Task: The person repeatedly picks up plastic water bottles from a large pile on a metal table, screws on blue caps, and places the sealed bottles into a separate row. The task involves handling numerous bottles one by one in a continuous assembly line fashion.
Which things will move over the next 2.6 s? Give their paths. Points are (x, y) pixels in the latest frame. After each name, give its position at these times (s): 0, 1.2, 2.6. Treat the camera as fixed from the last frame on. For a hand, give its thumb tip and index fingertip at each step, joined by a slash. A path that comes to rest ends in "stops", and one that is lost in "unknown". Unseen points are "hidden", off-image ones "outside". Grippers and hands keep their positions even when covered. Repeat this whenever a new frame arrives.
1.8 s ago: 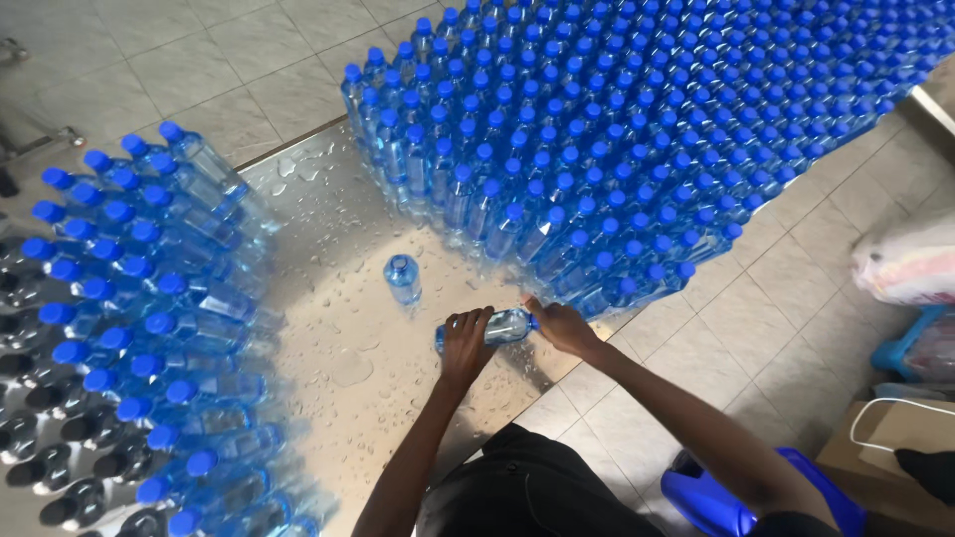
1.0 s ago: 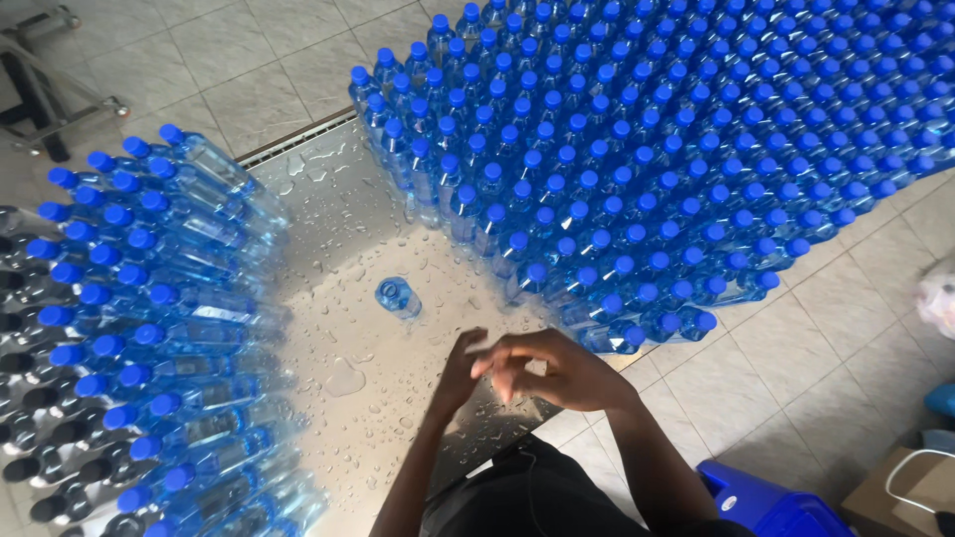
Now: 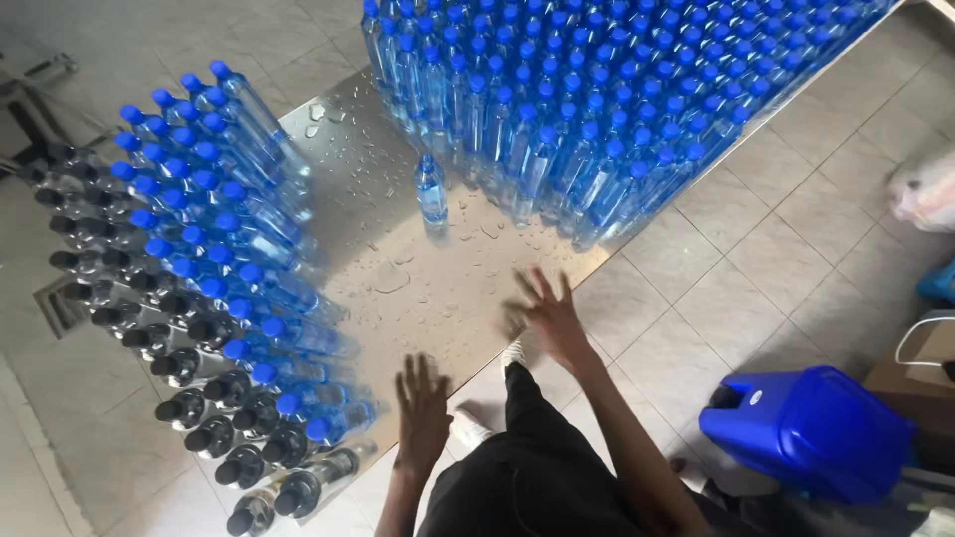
left hand: (466, 409)/(447, 383) (467, 409)/(458, 367) (477, 439)/(453, 398)
right hand: (502, 336)/(517, 292) (486, 320)/(476, 284) (319, 308)/(306, 272)

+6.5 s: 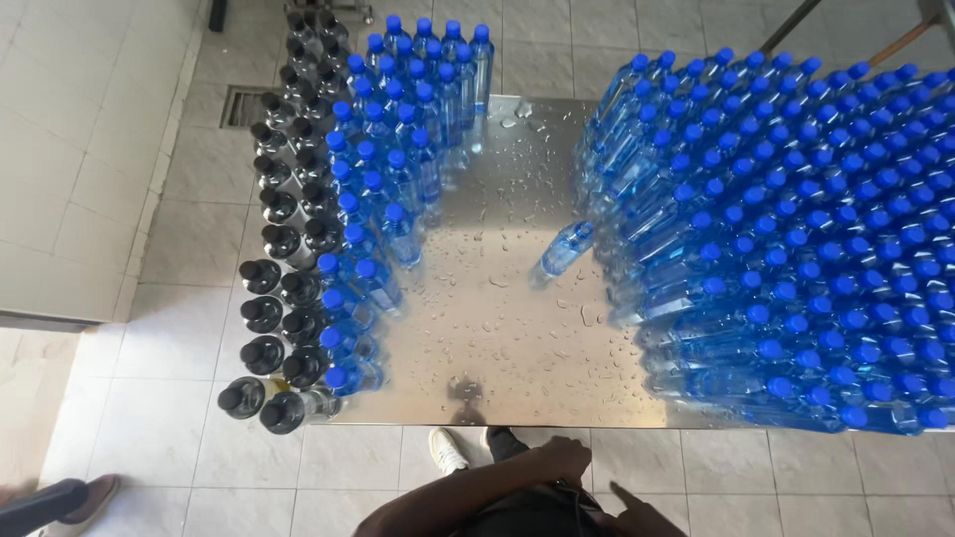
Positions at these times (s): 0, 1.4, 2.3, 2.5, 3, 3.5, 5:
uncapped blue water bottle: (566, 249) (566, 249) (566, 249) (566, 249) (566, 249) (566, 245) (546, 312)
blue-capped water bottle: (403, 239) (487, 322) (489, 321) (494, 319) (497, 319) (488, 308) (488, 308)
blue screw cap: (394, 213) (489, 298) hidden hidden hidden (450, 311) (469, 303)
left hand: (580, 493)/(576, 473) (520, 333)/(465, 280) (511, 288)/(485, 298) (519, 318)/(518, 280) (500, 294)/(490, 291) (460, 317)/(449, 298) (478, 310)/(473, 290)
right hand: (592, 515)/(610, 480) (479, 343)/(485, 309) (471, 331)/(492, 296) (472, 336)/(489, 301) (473, 327)/(488, 293) (539, 249)/(584, 227) (546, 339)/(556, 299)

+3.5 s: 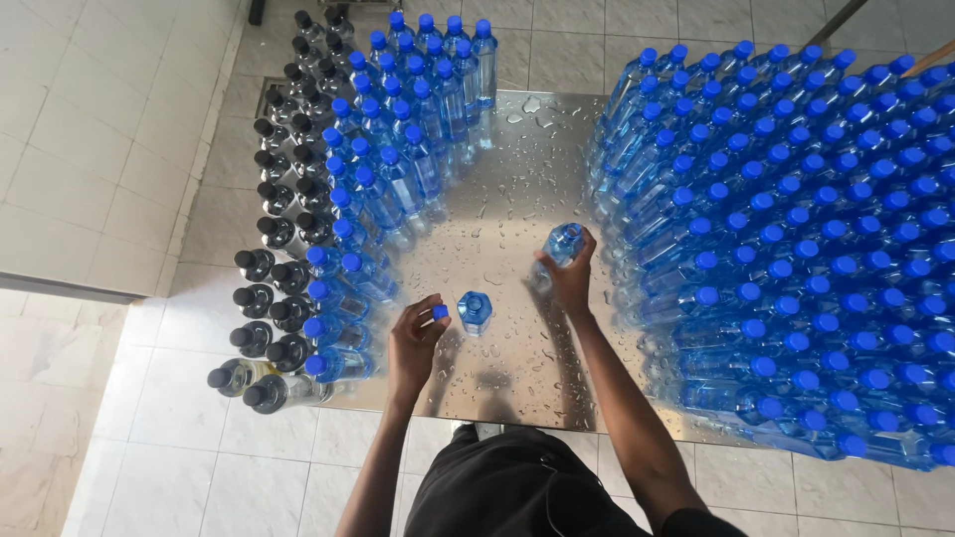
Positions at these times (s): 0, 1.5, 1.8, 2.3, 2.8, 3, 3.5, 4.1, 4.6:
uncapped blue water bottle: (561, 248) (533, 317) (530, 320) (538, 271) (520, 238) stops
blue-capped water bottle: (475, 312) (475, 312) (475, 312) (471, 310) (469, 311) (470, 313) (477, 312) (494, 308) (498, 343)
blue screw cap: (440, 312) (471, 303) (472, 303) (486, 302) (493, 309) (495, 312) (494, 314) (523, 308) (562, 347)
left hand: (446, 319)/(437, 300) (463, 313)/(460, 292) (463, 313)/(461, 292) (479, 309)/(476, 291) (489, 314)/(485, 295) (493, 316)/(485, 294) (472, 300)/(476, 283) (522, 331)/(500, 285) (514, 358)/(516, 324)
right hand: (532, 252)/(582, 229) (530, 344)/(545, 303) (531, 346)/(544, 304) (519, 286)/(544, 250) (500, 259)/(553, 217) (506, 289)/(502, 275) (485, 291)/(476, 277) (501, 317)/(502, 293) (553, 331)/(549, 323)

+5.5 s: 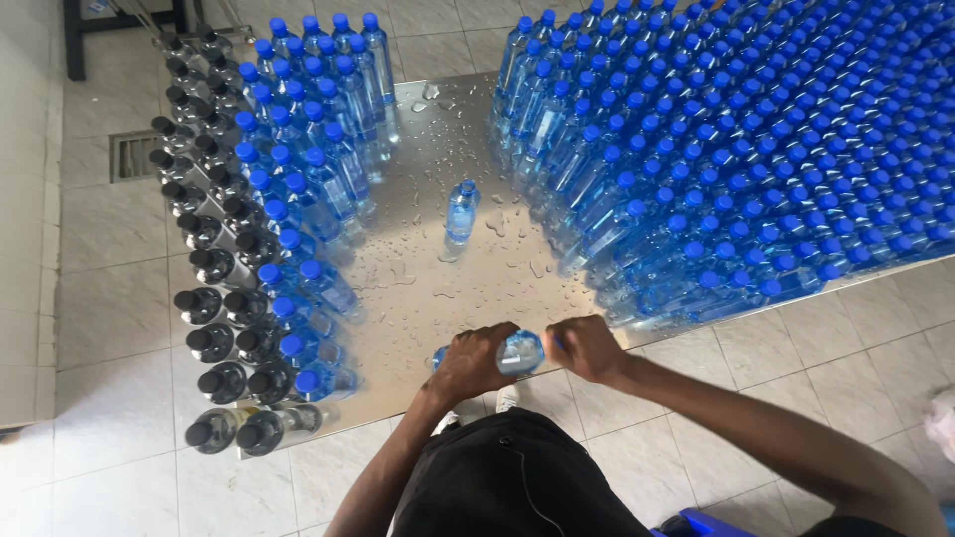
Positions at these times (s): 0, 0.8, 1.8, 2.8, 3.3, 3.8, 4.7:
blue-capped water bottle: (495, 355) (551, 361) (625, 279) hidden hidden hidden hidden
blue screw cap: hidden (615, 360) (640, 256) hidden hidden hidden hidden
blue-capped water bottle: (330, 288) (330, 288) (330, 288) (414, 329) (460, 335) (459, 319) (444, 310)
left hand: (514, 377)/(519, 333) (559, 371)/(573, 346) (624, 309)/(608, 255) (402, 333)/(374, 324) (460, 313)/(440, 315) (475, 306)/(441, 295) (479, 304)/(442, 279)
right hand: (543, 343)/(560, 352) (603, 345)/(629, 366) (628, 266)/(640, 251) (405, 317)/(404, 312) (447, 326)/(446, 323) (458, 313)/(449, 304) (500, 272)/(482, 237)

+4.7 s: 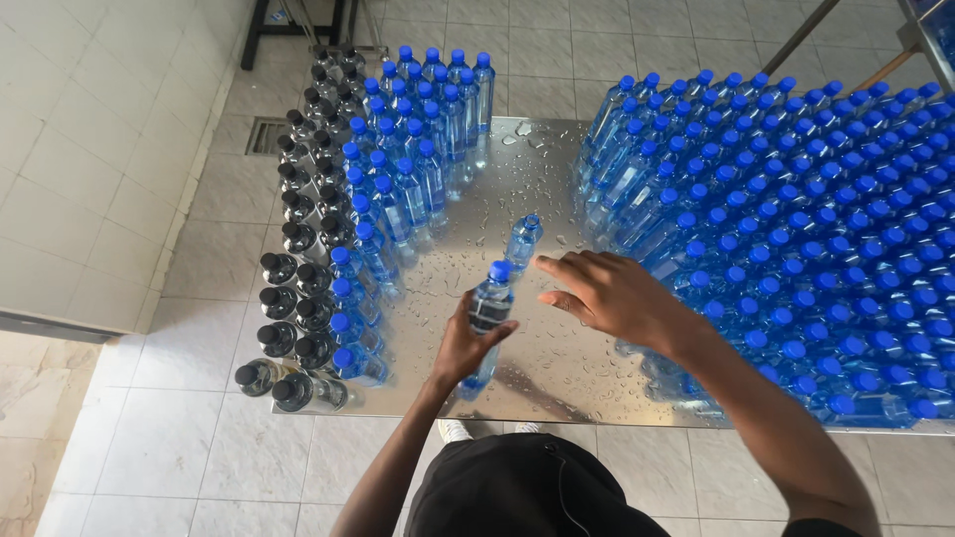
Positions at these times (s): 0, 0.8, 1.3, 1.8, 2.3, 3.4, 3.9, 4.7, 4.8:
blue-capped water bottle: (485, 325) (468, 341) (499, 328) (506, 394) (576, 387) hidden hidden hidden hidden
blue-capped water bottle: (361, 365) (361, 365) (361, 365) (361, 365) (361, 365) (361, 365) (366, 376) (474, 362) (476, 362)
left hand: (519, 329)/(491, 296) (497, 340)/(473, 317) (520, 368)/(513, 300) (519, 432)/(559, 392) (588, 423)/(607, 382) (486, 395)/(467, 377) (399, 412)/(351, 402) (492, 361)/(472, 358) (493, 362)/(472, 357)
right hand: (543, 300)/(534, 264) (547, 330)/(544, 312) (530, 349)/(532, 307) (556, 425)/(570, 387) (634, 383)/(640, 412) (469, 344)/(464, 319) (366, 397)/(375, 358) (558, 361)/(549, 368) (555, 365)/(546, 371)

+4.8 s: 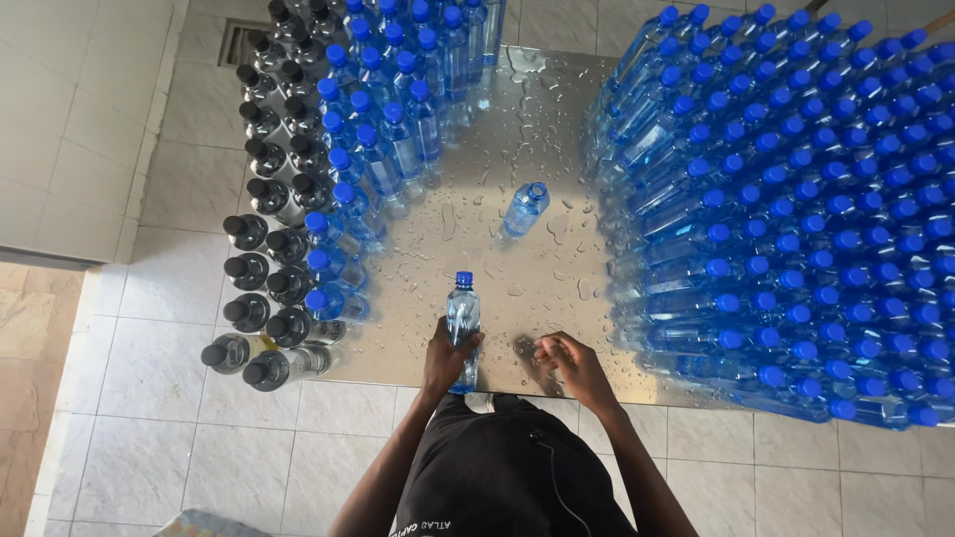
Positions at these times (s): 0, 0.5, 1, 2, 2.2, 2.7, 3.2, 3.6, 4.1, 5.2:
blue-capped water bottle: (463, 333) (462, 330) (465, 313) (539, 383) (540, 409) (587, 398) (663, 395) (696, 367) hidden hidden
blue-capped water bottle: (336, 303) (336, 303) (336, 303) (336, 303) (336, 303) (336, 303) (336, 303) (336, 303) (336, 303) (480, 348)
left hand: (481, 331)/(460, 322) (481, 331)/(458, 317) (499, 340)/(458, 283) (534, 412)/(550, 366) (545, 445)/(571, 397) (580, 414)/(614, 388) (662, 428)/(672, 383) (575, 371)/(569, 334) (401, 373)/(387, 369) (511, 343)/(496, 332)
right hand: (546, 342)/(536, 346) (533, 345)/(525, 350) (539, 338)/(528, 337) (569, 402)/(586, 369) (583, 427)/(600, 408) (643, 416)/(636, 433) (692, 407)/(707, 402) (694, 384)/(722, 365) (343, 339)/(353, 289) (529, 334)/(526, 312)

